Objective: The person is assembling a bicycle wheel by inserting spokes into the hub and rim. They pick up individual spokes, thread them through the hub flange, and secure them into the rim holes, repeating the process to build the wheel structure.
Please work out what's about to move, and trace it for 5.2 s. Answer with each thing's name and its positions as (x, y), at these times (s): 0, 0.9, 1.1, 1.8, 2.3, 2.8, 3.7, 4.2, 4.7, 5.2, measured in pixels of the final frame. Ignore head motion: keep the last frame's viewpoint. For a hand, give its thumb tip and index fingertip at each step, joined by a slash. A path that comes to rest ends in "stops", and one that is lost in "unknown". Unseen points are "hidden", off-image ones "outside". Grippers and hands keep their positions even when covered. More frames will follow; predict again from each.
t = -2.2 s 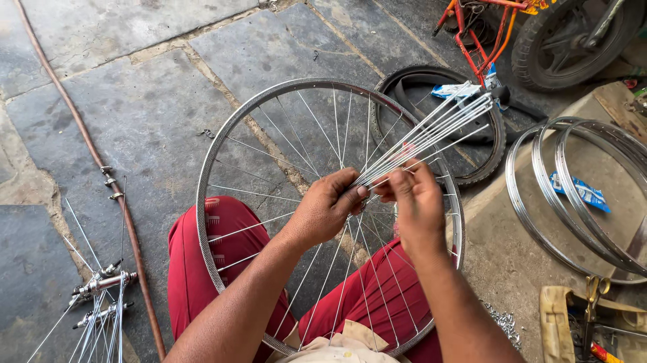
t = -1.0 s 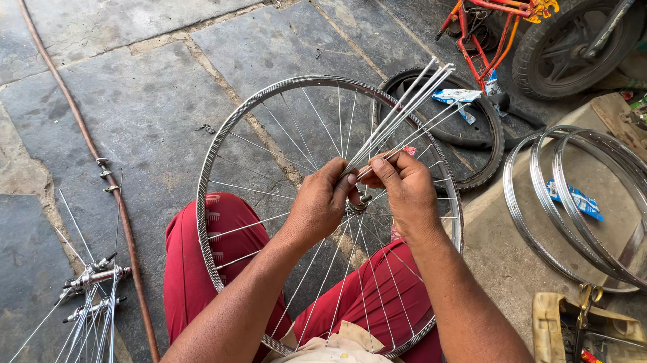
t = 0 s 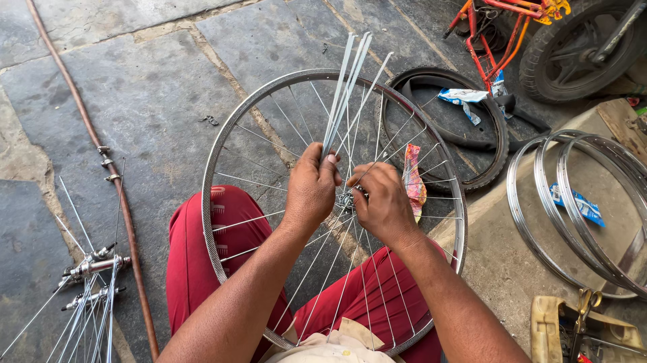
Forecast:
silver spoked bicycle wheel: (336, 210) (333, 207) (334, 206) (336, 210) (397, 194) (407, 190) (405, 193) (395, 198) (382, 194) (379, 193)
bunch of steel spokes: (346, 98) (351, 98) (352, 98) (380, 151) (455, 159) (453, 171) (455, 179) (440, 192) (393, 158) (376, 154)
single steel spoke: hidden hidden hidden (458, 153) (634, 268) (538, 316) hidden hidden hidden hidden
single steel spoke: hidden hidden hidden hidden hidden hidden hidden (484, 219) (586, 324) (486, 287)
left hand: (333, 156)/(337, 162) (332, 158)/(341, 149) (333, 156)/(343, 153) (339, 183)/(338, 182) (385, 225)/(390, 211) (385, 243)/(396, 233) (392, 240)/(397, 238) (376, 247)/(382, 244) (360, 222)/(366, 229) (350, 221)/(359, 228)
right hand: (355, 189)/(354, 180) (373, 160)/(372, 158) (368, 167)/(366, 163) (439, 149)/(427, 153) (570, 246)/(550, 230) (490, 267)/(487, 255) (467, 247)/(475, 212) (468, 229)/(448, 231) (551, 295)/(561, 284) (465, 268)/(478, 262)

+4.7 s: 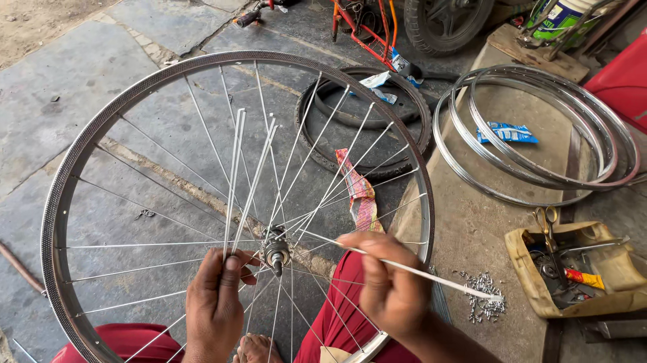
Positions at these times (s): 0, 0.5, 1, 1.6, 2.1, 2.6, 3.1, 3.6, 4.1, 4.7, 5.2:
silver spoked bicycle wheel: (248, 222) (251, 221) (251, 221) (249, 230) (246, 233) (252, 253) (253, 254) (253, 258) (237, 256) (232, 249) (224, 237)
bunch of steel spokes: (243, 187) (230, 189) (234, 192) (241, 199) (218, 194) (217, 199) (219, 202) (218, 203) (251, 213) hidden hidden
single steel spoke: (402, 266) (342, 267) hidden hidden hidden hidden hidden hidden hidden hidden hidden
single steel spoke: hidden hidden hidden (266, 193) (297, 181) (343, 272) (293, 274) hidden hidden hidden hidden
left hand: (233, 257)/(248, 259) (228, 259)/(247, 260) (229, 261)/(247, 261) (229, 266)/(245, 264) (220, 264)/(237, 266) (218, 265)/(234, 272) (219, 264)/(234, 271) (219, 266)/(233, 273) (229, 279)/(238, 279) (240, 287)/(203, 261) (228, 287)/(196, 253)
right hand: (372, 253)/(372, 241) (321, 258)/(323, 250) (302, 219)/(295, 198) (269, 214)/(270, 211) (283, 201)/(280, 210) (328, 270)/(328, 261) (296, 271)/(291, 258) (296, 262)/(291, 249) (232, 258)/(232, 248) (446, 279)/(453, 279) (416, 227)/(400, 212)

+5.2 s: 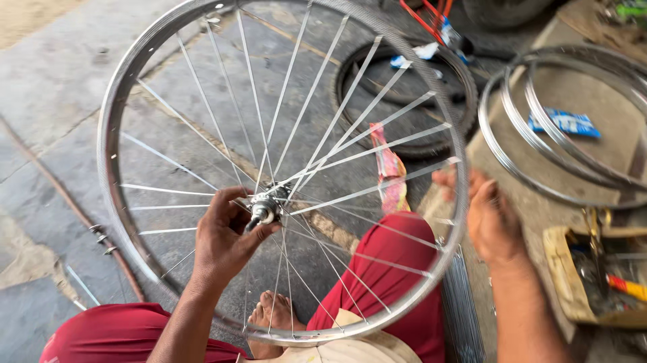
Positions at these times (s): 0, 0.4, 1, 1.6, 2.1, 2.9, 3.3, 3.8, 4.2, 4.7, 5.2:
silver spoked bicycle wheel: (278, 182) (197, 153) (163, 190) (170, 191) (165, 203) (165, 219) (149, 225) (143, 222) (171, 257) (165, 263) (167, 264)
left hand: (279, 227)/(251, 193) (176, 207)/(137, 180) (159, 239)/(133, 201) (156, 251)/(130, 208) (168, 289)/(133, 247) (157, 275)/(131, 249) (132, 281)/(111, 254) (135, 283)/(118, 260) (121, 260)/(114, 236) (110, 265)/(97, 233) (107, 273)/(93, 241)
right hand: (469, 193)/(452, 178) (273, 216)/(275, 202) (235, 192)/(235, 184) (229, 180)/(234, 180) (236, 189)/(240, 190) (236, 209)/(239, 193) (214, 228)/(217, 215) (204, 239)/(207, 220) (209, 207)/(224, 175) (207, 211)/(220, 210) (220, 206)/(227, 198)

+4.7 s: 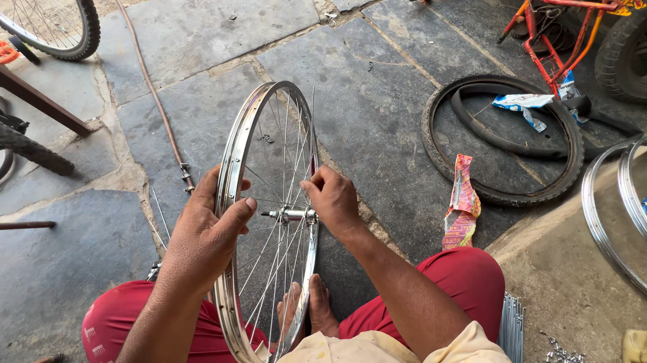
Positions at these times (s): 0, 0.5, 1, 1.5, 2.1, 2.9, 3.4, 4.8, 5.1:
silver spoked bicycle wheel: (269, 217) (265, 219) (266, 217) (268, 219) (266, 221) (265, 208) (265, 212) (306, 202) (275, 212)
left hand: (252, 201)/(241, 171) (245, 207)/(235, 176) (245, 203)/(230, 171) (256, 209)/(228, 173) (240, 200)/(228, 172) (231, 130)/(252, 130) (236, 139)/(257, 133) (259, 208)/(263, 189) (271, 220)/(283, 202)
right hand: (304, 184)/(315, 187) (312, 184)/(319, 179) (278, 217)/(278, 200) (279, 200)/(280, 193) (277, 192)/(280, 176) (285, 158)/(290, 147) (289, 154)/(292, 151) (539, 338)/(536, 337) (534, 305)/(538, 312)

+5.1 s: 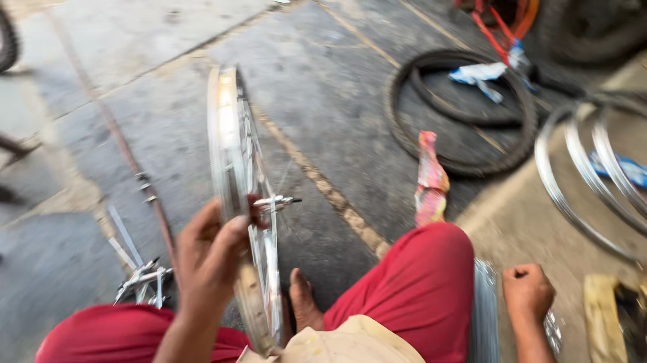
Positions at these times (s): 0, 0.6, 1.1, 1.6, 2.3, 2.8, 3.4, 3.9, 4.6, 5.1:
silver spoked bicycle wheel: (246, 210) (207, 242) (159, 259) (156, 261) (161, 253) (167, 251) (163, 251) (163, 253) (165, 251) (171, 247)
small metal spoke nipple: hidden (211, 248) (153, 256) (135, 267) hidden hidden hidden hidden hidden hidden
left hand: (243, 219)/(254, 197) (230, 253)/(229, 239) (205, 258)/(206, 240) (179, 254)/(191, 235) (174, 243)/(195, 222) (178, 239)/(197, 222) (174, 239)/(195, 220) (172, 241)/(196, 217) (170, 242)/(190, 220) (180, 234)/(198, 213)
right hand: (512, 264)/(517, 270) (224, 254)/(219, 240) (160, 260)/(159, 250) (159, 287)/(141, 259) (147, 280)/(139, 255) (151, 271)/(144, 249) (149, 269)/(151, 245) (148, 270)/(146, 242) (150, 264)/(150, 240) (156, 268)/(150, 241)

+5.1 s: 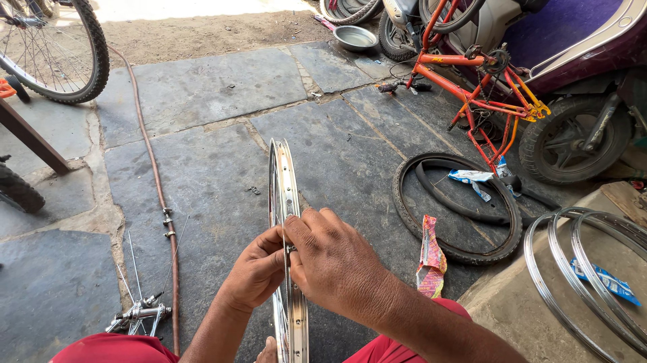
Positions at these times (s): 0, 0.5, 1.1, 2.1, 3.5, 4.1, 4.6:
silver spoked bicycle wheel: (288, 252) (289, 253) (289, 252) (281, 249) (322, 221) (308, 236) (299, 249)
left hand: (284, 247)/(296, 234) (286, 246)/(301, 236) (285, 249)/(295, 236) (258, 236)/(267, 233) (299, 232)/(302, 224) (310, 237)/(308, 229) (312, 240)/(310, 228)
right hand: (294, 260)/(295, 239) (293, 255)/(296, 242) (292, 256)/(295, 240) (317, 281)/(323, 252) outside (519, 348)/(526, 354) (353, 235)/(353, 227)

